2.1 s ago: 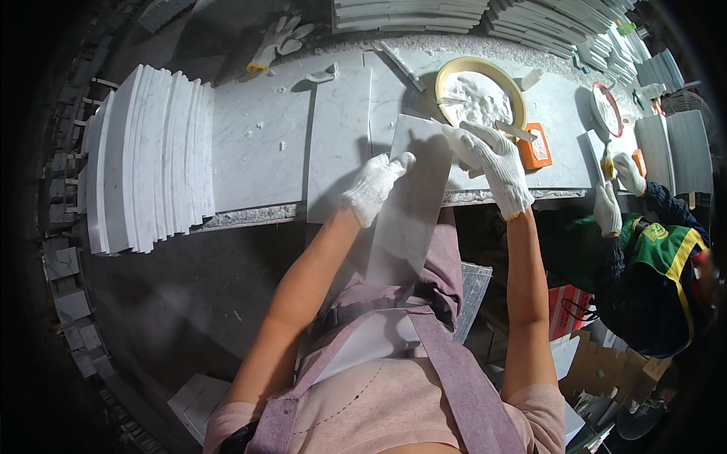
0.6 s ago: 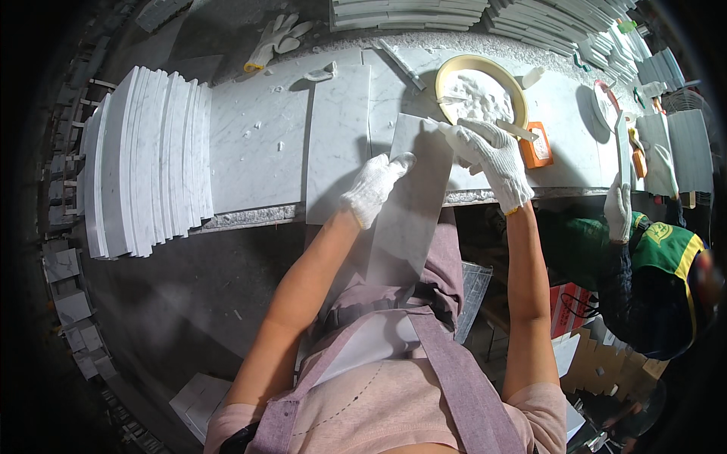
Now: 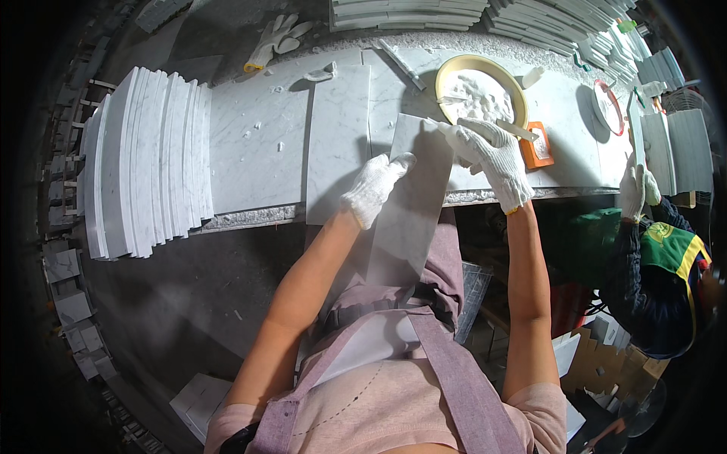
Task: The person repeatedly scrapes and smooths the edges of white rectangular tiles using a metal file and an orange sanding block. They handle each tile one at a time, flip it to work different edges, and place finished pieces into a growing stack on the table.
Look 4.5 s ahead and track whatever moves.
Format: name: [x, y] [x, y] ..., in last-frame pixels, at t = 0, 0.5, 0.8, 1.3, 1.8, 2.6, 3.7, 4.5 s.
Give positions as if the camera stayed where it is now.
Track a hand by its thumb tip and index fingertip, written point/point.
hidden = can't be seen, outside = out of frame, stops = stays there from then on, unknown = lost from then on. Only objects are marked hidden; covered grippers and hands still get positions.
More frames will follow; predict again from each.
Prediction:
white rectangular marble tile: [410, 199] [410, 199] [410, 198] [410, 198] [411, 198] [410, 189] [334, 185] [332, 184]
small white squeeze bottle: [458, 138] [458, 139] [458, 138] [457, 138] [471, 139] [509, 134] [424, 60] [423, 49]
left hand: [408, 154]/[404, 167] [407, 154]/[403, 170] [408, 155]/[404, 169] [408, 156]/[401, 168] [409, 156]/[403, 171] [402, 139]/[401, 146] [357, 140]/[339, 159] [356, 139]/[337, 154]
right hand: [462, 129]/[459, 124] [462, 129]/[460, 123] [462, 128]/[459, 123] [463, 128]/[460, 122] [475, 130]/[473, 119] [513, 135]/[503, 114] [422, 63]/[429, 48] [444, 111]/[442, 90]

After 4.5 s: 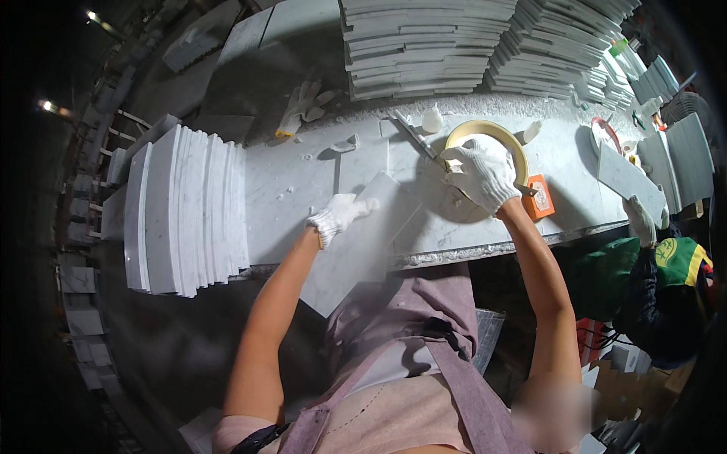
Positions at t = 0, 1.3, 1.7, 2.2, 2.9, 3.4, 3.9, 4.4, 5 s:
flat metal scraper blade: [454, 166] [466, 245] [454, 254] [460, 239] [469, 220] [432, 216] [424, 217] [421, 217] [423, 229]
left hand: [377, 203]/[361, 215] [398, 220]/[369, 212] [390, 215]/[369, 199] [424, 236]/[421, 189] [418, 252]/[414, 200] [406, 273]/[397, 218] stops
right hand: [453, 176]/[451, 157] [474, 246]/[464, 241] [461, 269]/[456, 263] [443, 299]/[439, 289] [479, 236]/[478, 222] [455, 224]/[448, 212] [446, 222]/[438, 213] [449, 221]/[438, 212] [448, 234]/[438, 225]

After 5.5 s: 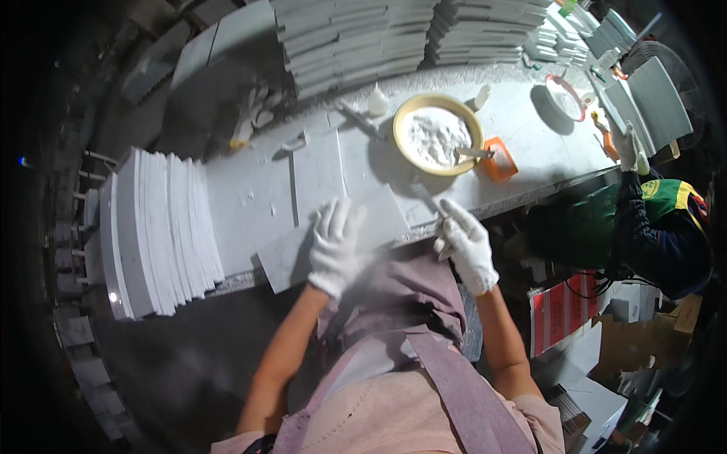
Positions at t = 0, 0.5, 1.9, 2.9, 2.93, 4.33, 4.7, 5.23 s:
flat metal scraper blade: [428, 201] hidden hidden [464, 257] [462, 253] [391, 236] [442, 237] [415, 204]
left hand: [381, 253]/[358, 209] [388, 255]/[372, 267] [358, 247]/[353, 224] [370, 255]/[358, 208] [370, 254]/[358, 207] [367, 268]/[359, 211] [383, 266]/[382, 212] [358, 247]/[378, 209]
right hand: [447, 221]/[442, 204] [394, 272]/[382, 244] [433, 279]/[420, 277] [462, 278]/[464, 258] [460, 274]/[462, 254] [420, 235]/[407, 225] [447, 258]/[438, 247] [413, 225]/[407, 217]

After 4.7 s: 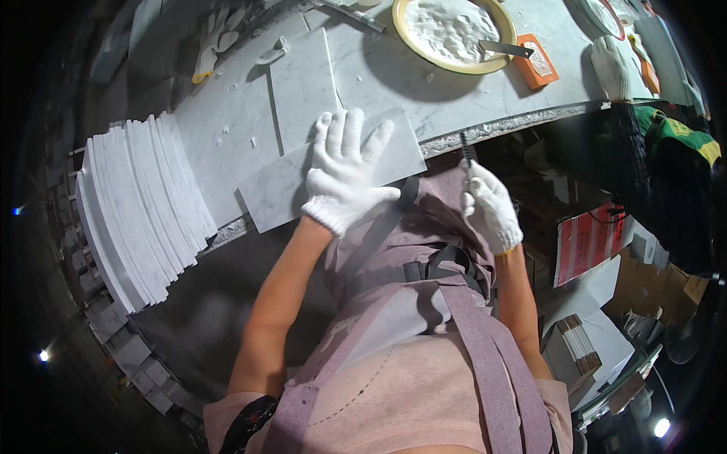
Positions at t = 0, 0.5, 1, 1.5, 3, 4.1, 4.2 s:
white rectangular marble tile: [332, 169] [328, 173] [318, 172] [320, 172] [327, 175] [324, 167] [303, 160]
flat metal scraper blade: [467, 151] [431, 111] [396, 105] [400, 117] [403, 124] [447, 147] [438, 141]
left hand: [395, 189]/[388, 123] [361, 172]/[383, 121] [350, 186]/[373, 143] [350, 192]/[373, 150] [362, 188]/[382, 153] [321, 176]/[336, 136] [305, 165]/[308, 128]
right hand: [474, 179]/[461, 162] [431, 138]/[421, 128] [413, 130]/[406, 114] [410, 141]/[402, 127] [413, 149]/[405, 137] [438, 169]/[420, 167] [432, 166]/[418, 165]

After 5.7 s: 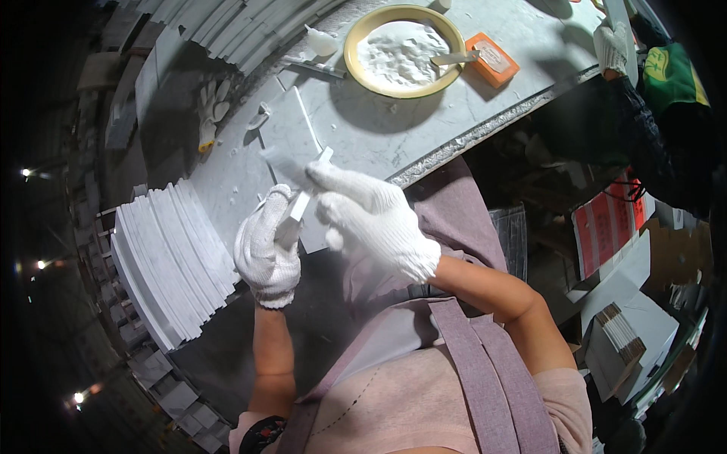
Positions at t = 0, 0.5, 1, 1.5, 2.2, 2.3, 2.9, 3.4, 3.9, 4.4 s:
white rectangular marble tile: [292, 216] [254, 161] [303, 180] [315, 183] stops
flat metal scraper blade: [289, 168] [389, 155] [417, 158] [363, 156] [359, 153] [363, 163] [365, 171] [369, 176] [361, 161] [390, 218]
left hand: [286, 222]/[277, 191] [241, 137]/[237, 115] [341, 147]/[349, 135] [355, 140]/[360, 133] [360, 146]/[367, 147] [362, 147]/[369, 149] [367, 149]/[375, 149] [366, 150]/[376, 147] [364, 148]/[376, 143] [367, 149]/[372, 149]
right hand: [325, 199]/[314, 170] [398, 194]/[391, 167] [436, 179]/[431, 168] [400, 152]/[374, 144] [405, 150]/[373, 146] [409, 161]/[377, 154] [408, 173]/[378, 165] [407, 167]/[380, 162] [407, 163]/[375, 156] [430, 212]/[407, 203]

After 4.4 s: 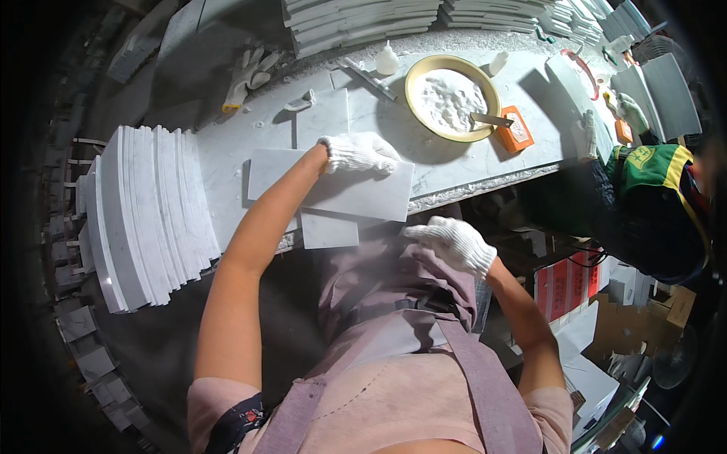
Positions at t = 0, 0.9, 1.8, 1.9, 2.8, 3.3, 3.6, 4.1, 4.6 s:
white rectangular marble tile: [331, 183] [304, 157] [316, 201] [319, 203] stops
flat metal scraper blade: [392, 236] [442, 226] [440, 222] [442, 216] [385, 215] [419, 238] [429, 209] [400, 220] [427, 205]
left hand: [390, 169]/[391, 171] [350, 131]/[351, 114] [375, 218]/[380, 203] [378, 216]/[379, 204] [399, 222]/[389, 235] [406, 254]/[394, 263] [401, 263]/[386, 270] [417, 231]/[413, 231] [414, 255]/[411, 258]
right hand: [429, 240]/[411, 227] [447, 248]/[440, 243] [446, 236]/[440, 231] [448, 233]/[441, 228] [402, 252]/[401, 223] [426, 255]/[427, 227] [441, 234]/[441, 216] [418, 253]/[421, 223] [442, 230]/[444, 208]

